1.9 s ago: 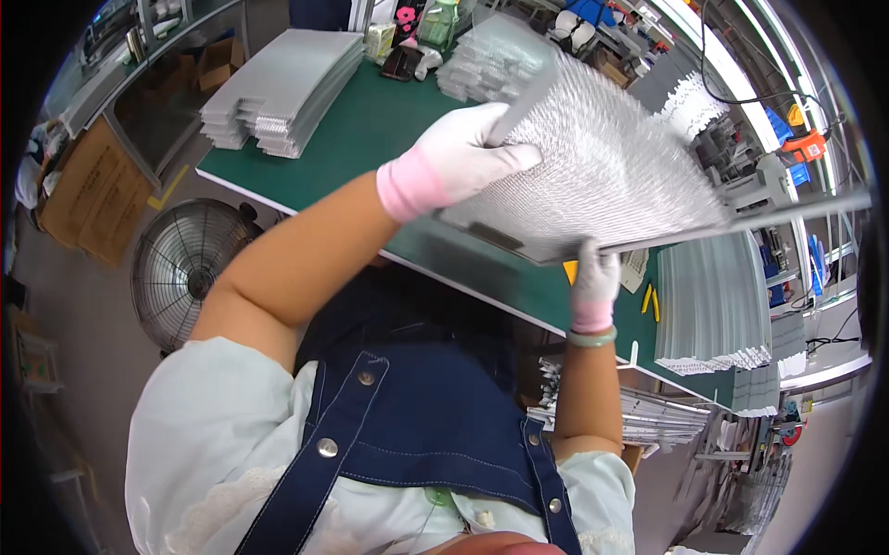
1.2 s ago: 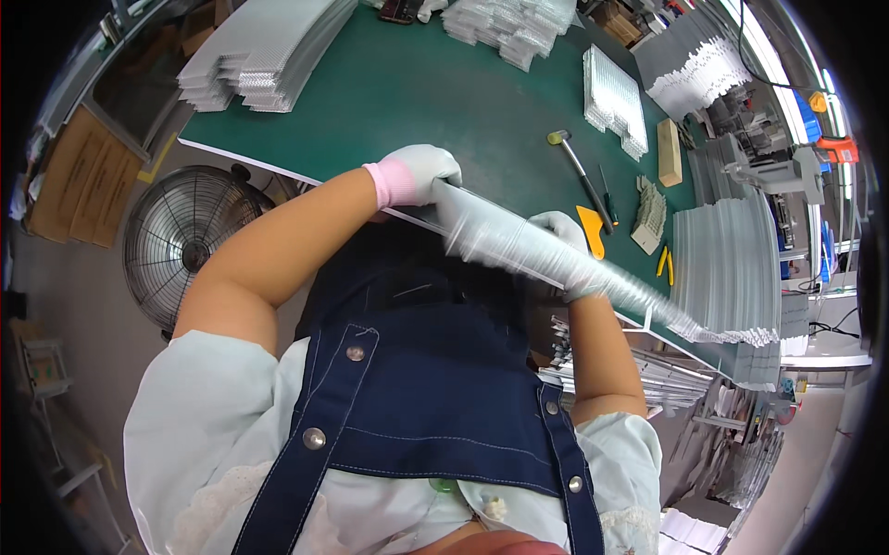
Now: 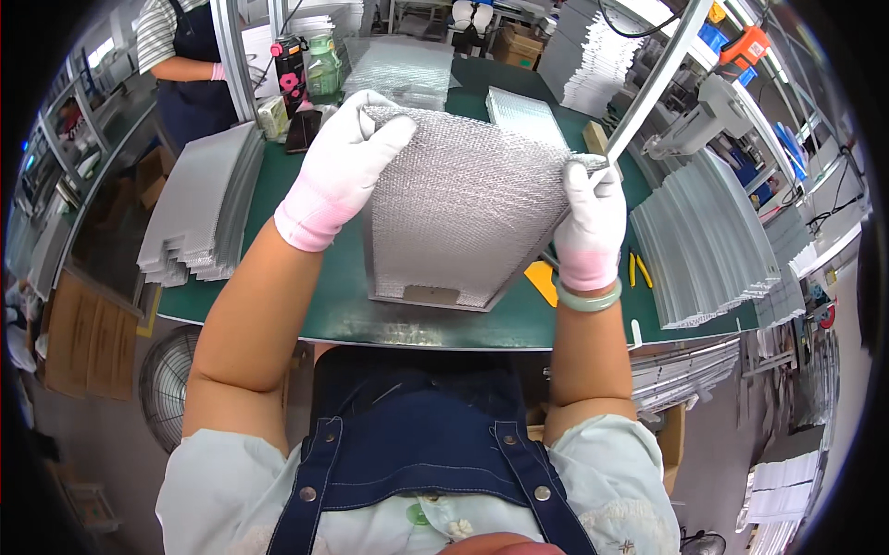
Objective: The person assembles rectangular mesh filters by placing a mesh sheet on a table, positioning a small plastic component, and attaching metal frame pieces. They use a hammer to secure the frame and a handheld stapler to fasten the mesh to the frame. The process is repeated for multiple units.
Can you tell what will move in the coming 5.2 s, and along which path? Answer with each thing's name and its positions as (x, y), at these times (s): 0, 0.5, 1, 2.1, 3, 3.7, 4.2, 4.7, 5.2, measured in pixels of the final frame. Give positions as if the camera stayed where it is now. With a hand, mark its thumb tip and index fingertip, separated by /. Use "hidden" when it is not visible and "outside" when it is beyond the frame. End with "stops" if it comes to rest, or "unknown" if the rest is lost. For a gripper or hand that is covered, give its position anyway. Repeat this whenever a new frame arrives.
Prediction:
metal-framed mesh filter: (465, 208) (460, 207) (454, 204) (454, 299) (453, 292) (435, 300) (435, 306) (420, 299) (435, 306)
left hand: (408, 123)/(403, 117) (403, 124)/(397, 116) (414, 119)/(409, 112) (427, 197)/(399, 164) (422, 215)/(417, 178) (411, 219)/(396, 184) (412, 214)/(401, 185) (361, 209)/(347, 199) (384, 228)/(371, 209)
right hand: (575, 164)/(575, 155) (553, 172)/(561, 108) (546, 149)/(530, 107) (527, 229)/(521, 207) (536, 237)/(532, 213) (458, 214)/(464, 195) (445, 219)/(452, 202) (539, 269)/(552, 271) (542, 294)/(553, 286)

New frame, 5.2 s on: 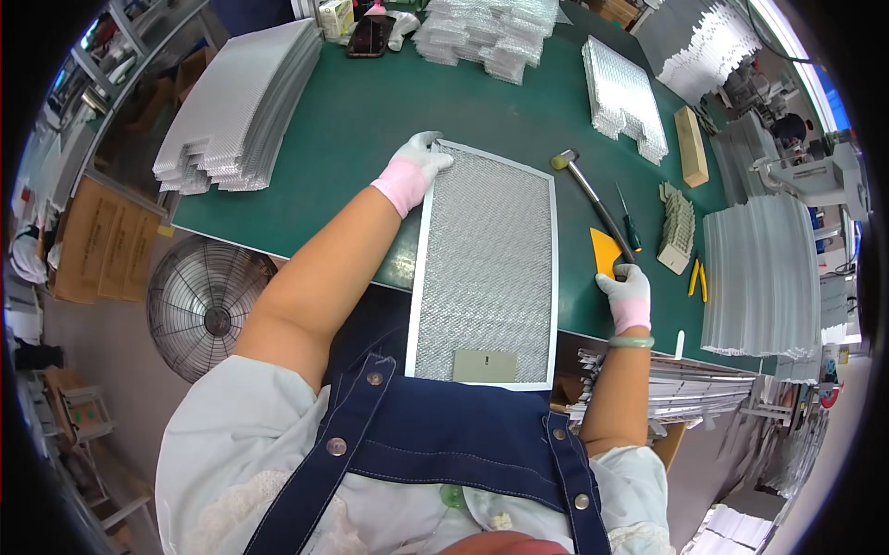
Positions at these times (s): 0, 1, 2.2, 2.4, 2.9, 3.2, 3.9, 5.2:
metal-framed mesh filter: (488, 261) (449, 253) (481, 275) (478, 272) (479, 270) (484, 270) (516, 242) (511, 257)
yellow plastic scraper: (606, 253) (539, 223) (486, 169) (483, 163) (478, 159) (470, 156) hidden hidden
left hand: (449, 161)/(436, 136) (414, 148)/(409, 130) (460, 164)/(447, 138) (459, 162)/(447, 137) (460, 162)/(448, 138) (461, 164)/(450, 139) (494, 115)/(480, 79) (471, 112)/(449, 45)
right hand: (602, 277)/(614, 271) (549, 220)/(553, 216) (491, 199)/(490, 182) (488, 189)/(489, 177) (484, 181)/(489, 176) (478, 180)/(479, 168) (659, 207)/(664, 174) (578, 223)/(560, 215)

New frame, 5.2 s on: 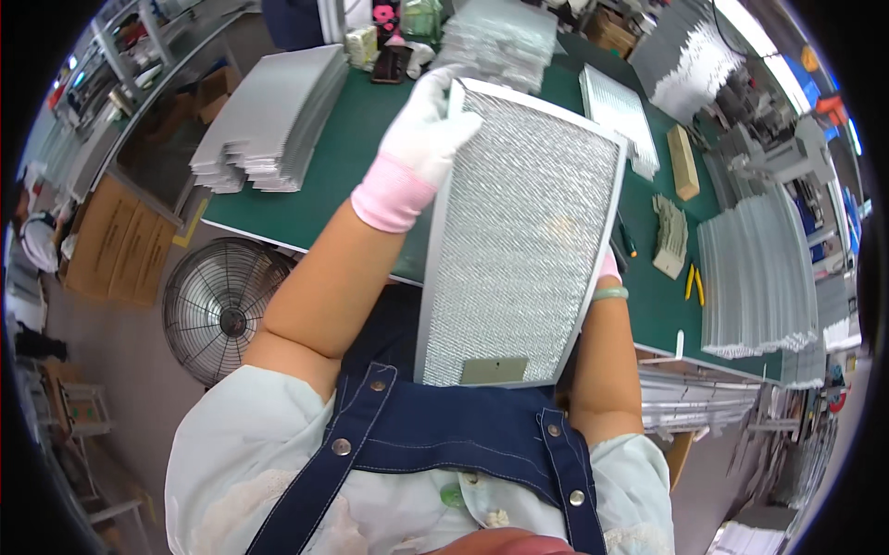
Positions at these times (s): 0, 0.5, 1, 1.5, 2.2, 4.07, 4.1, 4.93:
metal-framed mesh filter: (517, 236) (524, 253) (524, 252) (535, 176) (520, 160) (553, 167) stops
yellow plastic scraper: hidden (580, 131) (595, 60) (726, 242) (629, 293) stops
hammer with black grip: hidden hidden hidden hidden (587, 203) (677, 273) (680, 273) (635, 241)
left hand: (483, 118)/(466, 69) (531, 124)/(515, 66) (529, 126)/(515, 55) (476, 45)/outside (590, 299)/(607, 236) (616, 284)/(596, 244) (615, 285)/(595, 245) (602, 285)/(596, 250)
right hand: (577, 229)/(561, 223) (580, 172)/(585, 146) (607, 110)/(612, 86) (720, 269)/(709, 252) (589, 222)/(603, 213) (705, 301)/(703, 265) (703, 302)/(699, 267) (648, 264)/(653, 245)

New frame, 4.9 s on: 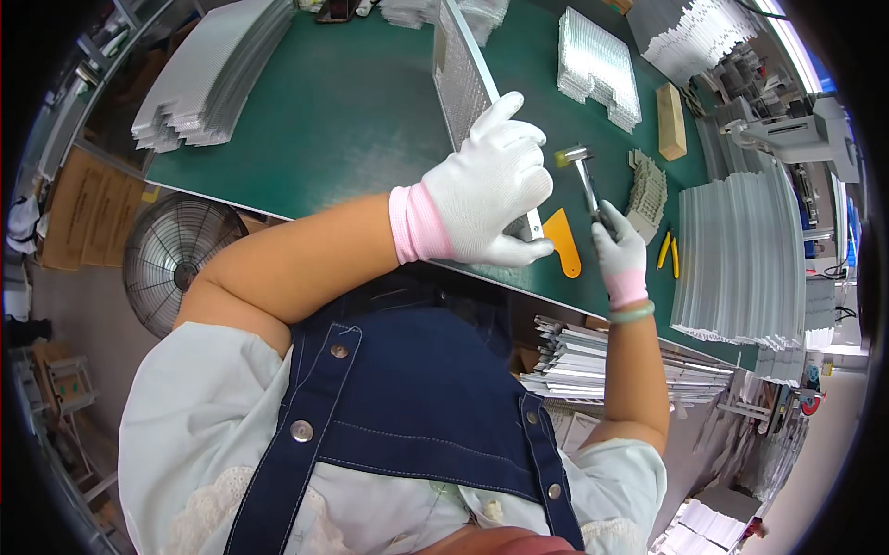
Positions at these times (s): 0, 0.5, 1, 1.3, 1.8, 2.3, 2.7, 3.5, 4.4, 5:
metal-framed mesh filter: (468, 97) (431, 139) (482, 108) (484, 108) (480, 107) (481, 111) (485, 116) (489, 116) (430, 187) (490, 187)
hammer with black grip: (590, 196) (585, 260) stops
gray and orange power fastening tool: (811, 136) (810, 144) (805, 164) (793, 202) (783, 199) (725, 118) (707, 96) (741, 198) (722, 254) (748, 305)
left hand: (534, 246)/(525, 202) (456, 256)/(449, 210) (586, 234)/(580, 191) (585, 231)/(578, 197) (589, 229)/(579, 193) (588, 230)/(605, 194) (585, 226)/(598, 190) (593, 231)/(577, 195) (422, 107)/(407, 92) (485, 69)/(467, 55)

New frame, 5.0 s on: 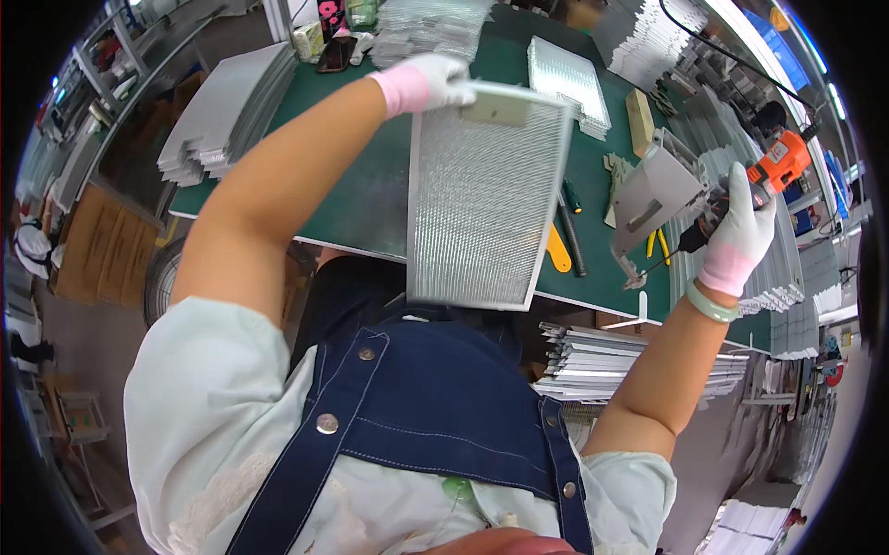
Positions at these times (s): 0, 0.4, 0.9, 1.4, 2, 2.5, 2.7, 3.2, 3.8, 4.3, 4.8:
metal-framed mesh filter: (483, 197) (523, 324) (528, 318) (544, 273) (546, 280) (540, 279) (538, 282) (504, 205) (425, 198) (446, 185) (726, 253)
gray and orange power fastening tool: (674, 194) (628, 163) (607, 173) (669, 148) (662, 151) (673, 155) (679, 162) (732, 106) (749, 110) stops
left hand: (469, 99)/(455, 90) (475, 317)/(481, 309) (480, 312)/(491, 301) (530, 244)/(520, 234) (539, 252)/(517, 241) (539, 254)/(523, 236) (537, 257)/(520, 239) (445, 155)/(459, 136) (366, 286)/(379, 247) (391, 273)/(411, 229) (387, 253)/(397, 222)
right hand: (740, 167)/(743, 171) (694, 141)/(704, 149) (688, 133)/(691, 134) (816, 154)/(799, 104) (767, 123)/(750, 82) (725, 112)/(709, 88) (724, 116)/(710, 99) unknown

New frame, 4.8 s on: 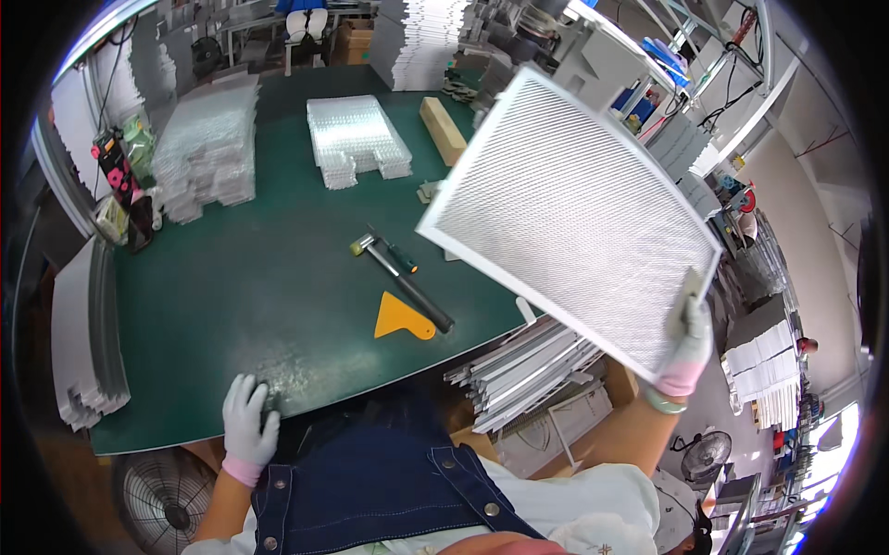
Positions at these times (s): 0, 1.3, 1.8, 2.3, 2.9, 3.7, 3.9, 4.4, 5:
metal-framed mesh filter: (576, 222) (606, 142) (602, 142) hidden hidden hidden hidden hidden hidden
notched silver mesh sheet: hidden hidden hidden (76, 317) (72, 321) (250, 326) (250, 323) (252, 332) (252, 332)
coarse see-through mesh sheet: hidden hidden hidden hidden hidden (193, 135) (191, 113) (123, 180) (245, 314)
left hand: (271, 417)/(260, 389) (272, 392)/(263, 366) (271, 390)/(262, 365) (65, 381)/(55, 377) (48, 376)/(39, 372) (167, 177)/(171, 192) (180, 110)/(178, 112) (100, 213)/(108, 200) (203, 363)/(200, 347)
right hand: (694, 300)/(687, 285) (640, 143)/(656, 136) (617, 152)/(629, 153) (365, 374)/(357, 358) (362, 368)/(355, 348) (325, 381)/(311, 344) (324, 382)/(310, 344) (348, 300)/(326, 274) (318, 327)/(326, 301)

